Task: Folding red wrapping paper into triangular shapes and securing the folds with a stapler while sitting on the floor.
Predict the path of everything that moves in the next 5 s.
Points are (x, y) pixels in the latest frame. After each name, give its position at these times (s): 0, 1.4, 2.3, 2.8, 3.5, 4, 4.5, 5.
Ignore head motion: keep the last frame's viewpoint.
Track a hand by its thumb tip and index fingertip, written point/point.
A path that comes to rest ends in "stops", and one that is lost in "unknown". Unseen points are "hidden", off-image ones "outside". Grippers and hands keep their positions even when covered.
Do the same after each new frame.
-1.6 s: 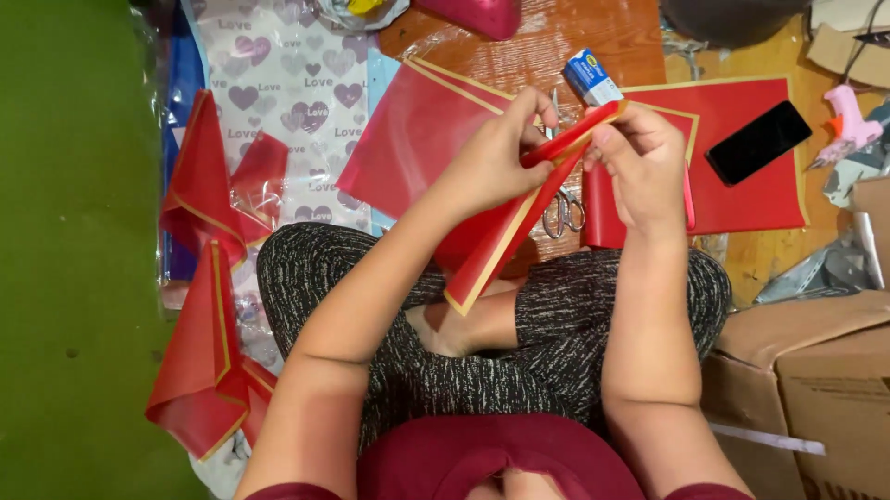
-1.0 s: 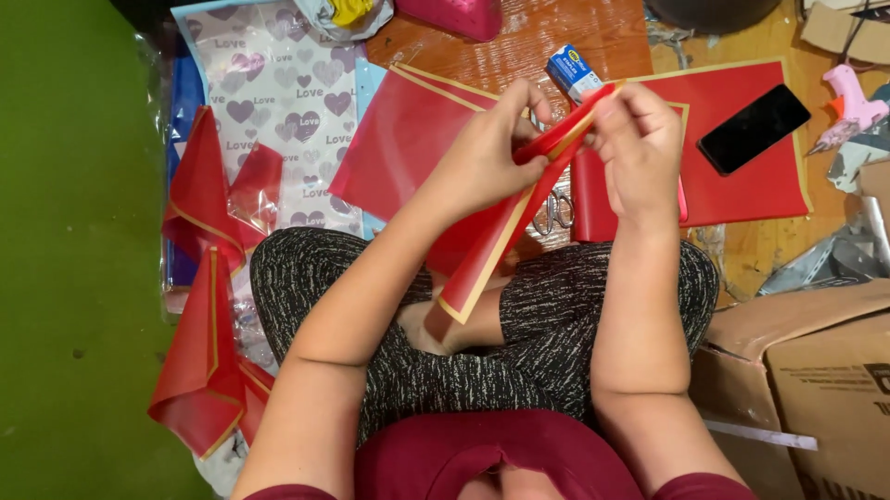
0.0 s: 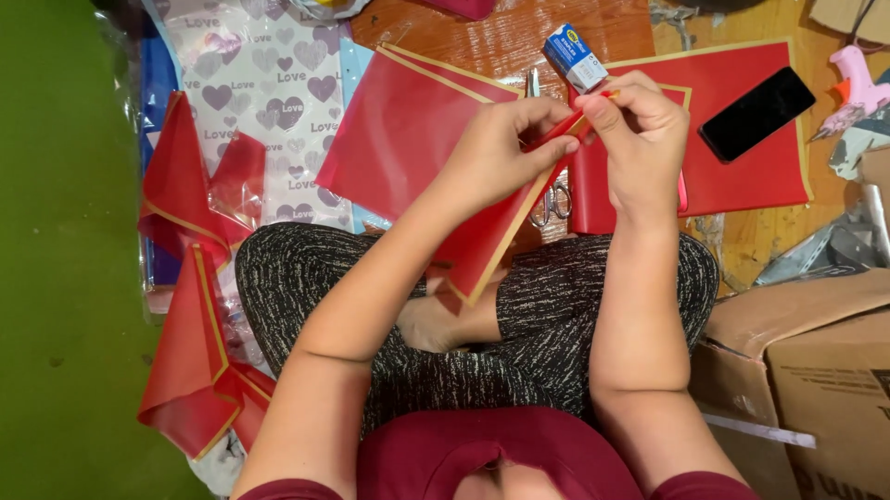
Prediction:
red wrapping paper sheet with gold border: (489, 233) (469, 227) (451, 249) (437, 263) (436, 258) (313, 154) (219, 74) (219, 74)
red wrapping paper sheet with gold border: (400, 132) (400, 132) (400, 132) (400, 132) (400, 132) (400, 132) (400, 132) (365, 120)
pink stapler: (683, 192) (683, 192) (671, 67) (660, 108) (663, 104) (673, 134) (655, 163) (654, 160)
left hand: (568, 147)/(568, 131) (548, 154)/(540, 148) (543, 164)/(542, 111) (563, 172)/(547, 137) (568, 167)/(558, 154) unknown
right hand: (584, 99)/(586, 103) (571, 133)/(570, 127) (702, 74)/(663, 32) (697, 105)/(649, 75) (664, 102)/(649, 79) (654, 138)/(680, 126) (634, 160)/(691, 138) (469, 152)/(471, 129)

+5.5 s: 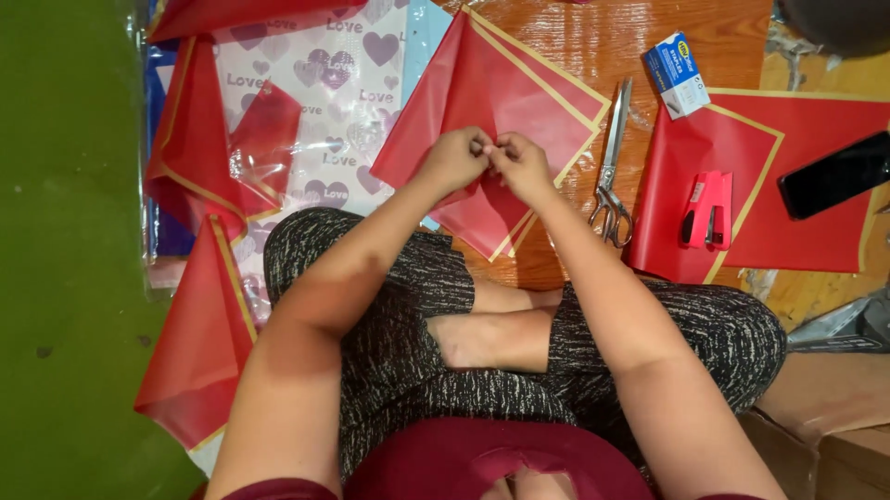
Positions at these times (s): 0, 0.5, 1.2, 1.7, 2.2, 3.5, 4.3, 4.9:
red wrapping paper sheet with gold border: (480, 118) (497, 99) (483, 86) (464, 111) (443, 114) (431, 139) outside outside
left hand: (486, 161)/(488, 151) (460, 100)/(460, 72) (469, 96)/(468, 54) (469, 94)/(463, 51) (471, 108)/(462, 51) (464, 75)/(459, 68) (614, 238)/(639, 207) (604, 236)/(644, 219)
right hand: (494, 148)/(494, 141) (494, 169)/(491, 145) (502, 178)/(502, 161) (549, 128)/(567, 114) (549, 141)/(550, 125) (483, 179)/(495, 165) (692, 179)/(694, 169) (718, 215)/(711, 178)

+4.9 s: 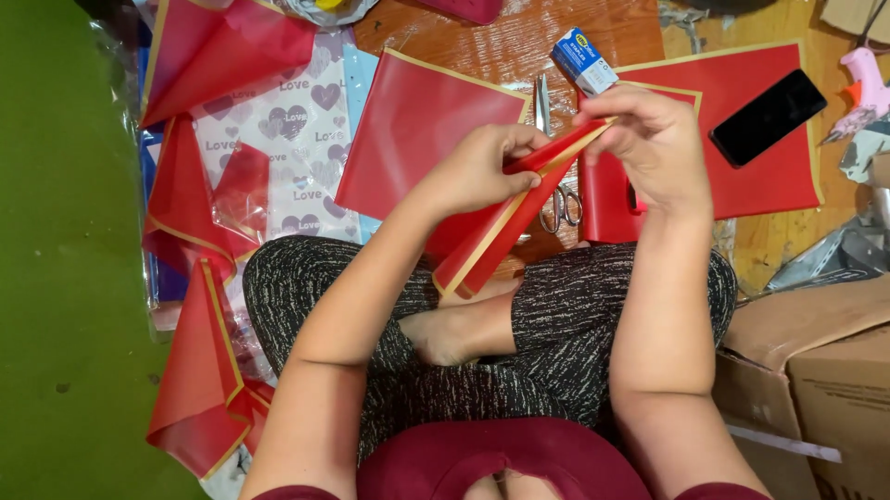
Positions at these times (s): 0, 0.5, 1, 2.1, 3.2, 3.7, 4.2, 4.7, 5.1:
red wrapping paper sheet with gold border: (489, 229) (485, 230) (479, 229) (480, 235) (468, 232) (466, 226) (465, 227) (461, 230) (470, 229)
left hand: (525, 186)/(552, 164) (526, 180)/(552, 157) (524, 181)/(551, 157) (553, 155)/(563, 146) (538, 151)/(538, 147) (537, 153)/(539, 118) (533, 144)/(539, 128) (536, 150)/(555, 125) (548, 146)/(552, 134)
right hand: (598, 139)/(591, 113) (585, 127)/(586, 104) (599, 105)/(591, 108) (579, 123)/(587, 107) (603, 124)/(621, 102) (600, 108)/(597, 105) (580, 111)/(580, 80) (570, 121)/(575, 109) (564, 132)/(566, 122)

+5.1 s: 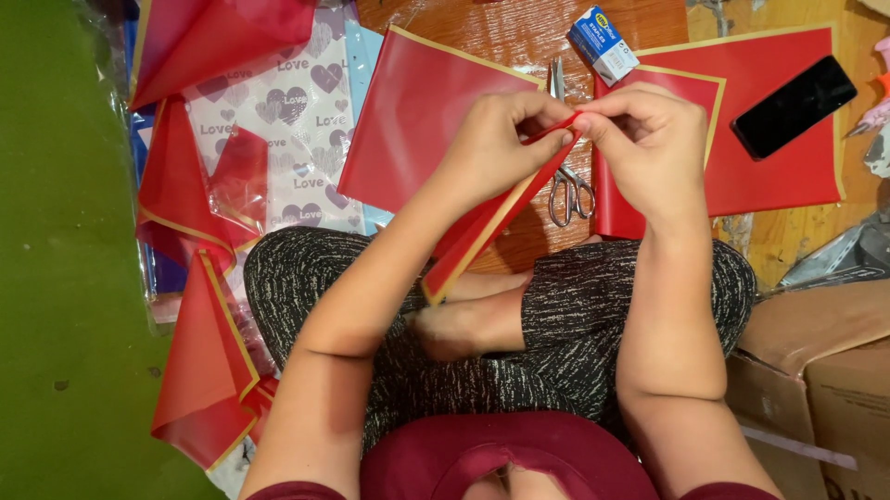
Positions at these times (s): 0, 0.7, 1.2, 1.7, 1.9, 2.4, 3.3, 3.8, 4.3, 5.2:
red wrapping paper sheet with gold border: (480, 225) (486, 227) (486, 202) (476, 206) (476, 210) (453, 239) (431, 223) (432, 218) (400, 234) (191, 364)
pink stapler: (656, 163) (656, 163) (656, 163) (650, 144) (667, 107) (699, 91) (683, 98) (679, 96) (694, 78) (669, 128)
left hand: (564, 137)/(569, 125) (566, 152)/(570, 143) (546, 114)/(551, 97) (533, 114)/(538, 102) (536, 120)/(546, 108) (562, 134)/(565, 95) (566, 138)/(561, 115) (575, 145)/(570, 124) (507, 146)/(516, 144) (273, 195)/(273, 186)
right hand: (581, 123)/(583, 112) (589, 135)/(598, 131) (622, 149)/(662, 144) (626, 163)/(667, 139) (646, 111)/(664, 107) (719, 44)/(670, 33) (695, 71)/(668, 59) (698, 63)/(670, 60) (733, 44)/(718, 31) (625, 93)/(662, 66)

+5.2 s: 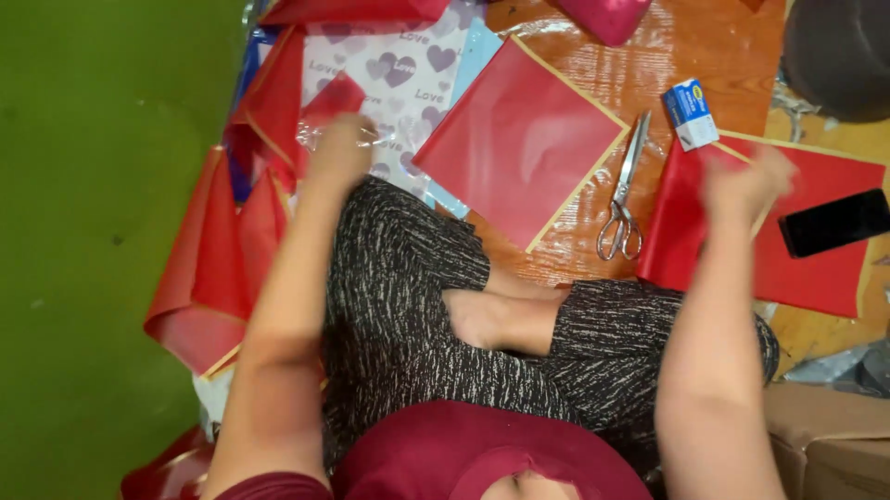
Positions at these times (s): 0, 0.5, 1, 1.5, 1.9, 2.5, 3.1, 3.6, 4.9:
red wrapping paper sheet with gold border: (520, 142) (525, 128) (523, 137) (529, 136) (529, 138) (534, 137) (540, 137) (536, 140) (534, 149)
pink stapler: (760, 206) (734, 221) stops
left hand: (361, 133)/(362, 125) (429, 153)/(427, 148) (433, 130)/(430, 129) (437, 145)/(431, 149) (434, 146)/(433, 142) (504, 166)/(498, 163) (527, 109)/(531, 78) (522, 99)/(526, 67) (523, 105)/(525, 66)
right hand: (706, 166)/(749, 155) (533, 197)/(541, 169) (533, 185)/(538, 166) (534, 190)/(542, 165) (535, 192)/(540, 164) (538, 175)/(539, 164) (542, 165)/(546, 182) (541, 174)/(545, 182) (566, 161)/(584, 159)

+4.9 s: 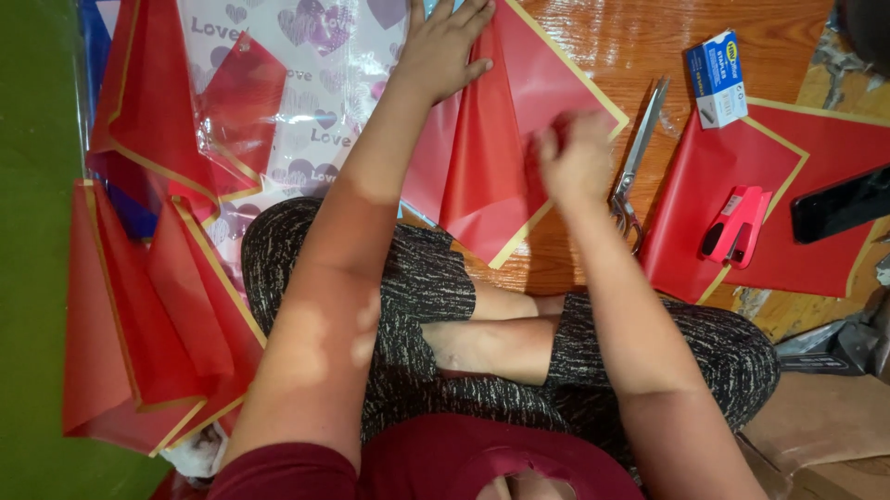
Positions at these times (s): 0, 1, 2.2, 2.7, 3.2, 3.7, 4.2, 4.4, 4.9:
red wrapping paper sheet with gold border: (503, 132) (504, 133) (486, 136) (473, 131) (467, 131) (520, 213) (575, 308) (578, 329) (560, 339)
left hand: (488, 57)/outside (487, 61)/outside (488, 62)/(489, 4) (492, 42)/outside (476, 37)/(463, 13) (597, 128)/(611, 57) (673, 277)/(695, 244) (678, 290)/(706, 275) (669, 294)/(701, 279)
right hand: (542, 135)/(564, 131) (612, 121)/(621, 117) (517, 151)/(526, 145) (479, 160)/(500, 153) (472, 160)/(490, 166) (641, 164)/(668, 136) (742, 229)/(753, 217) (778, 242)/(785, 225) (752, 258)/(784, 227)

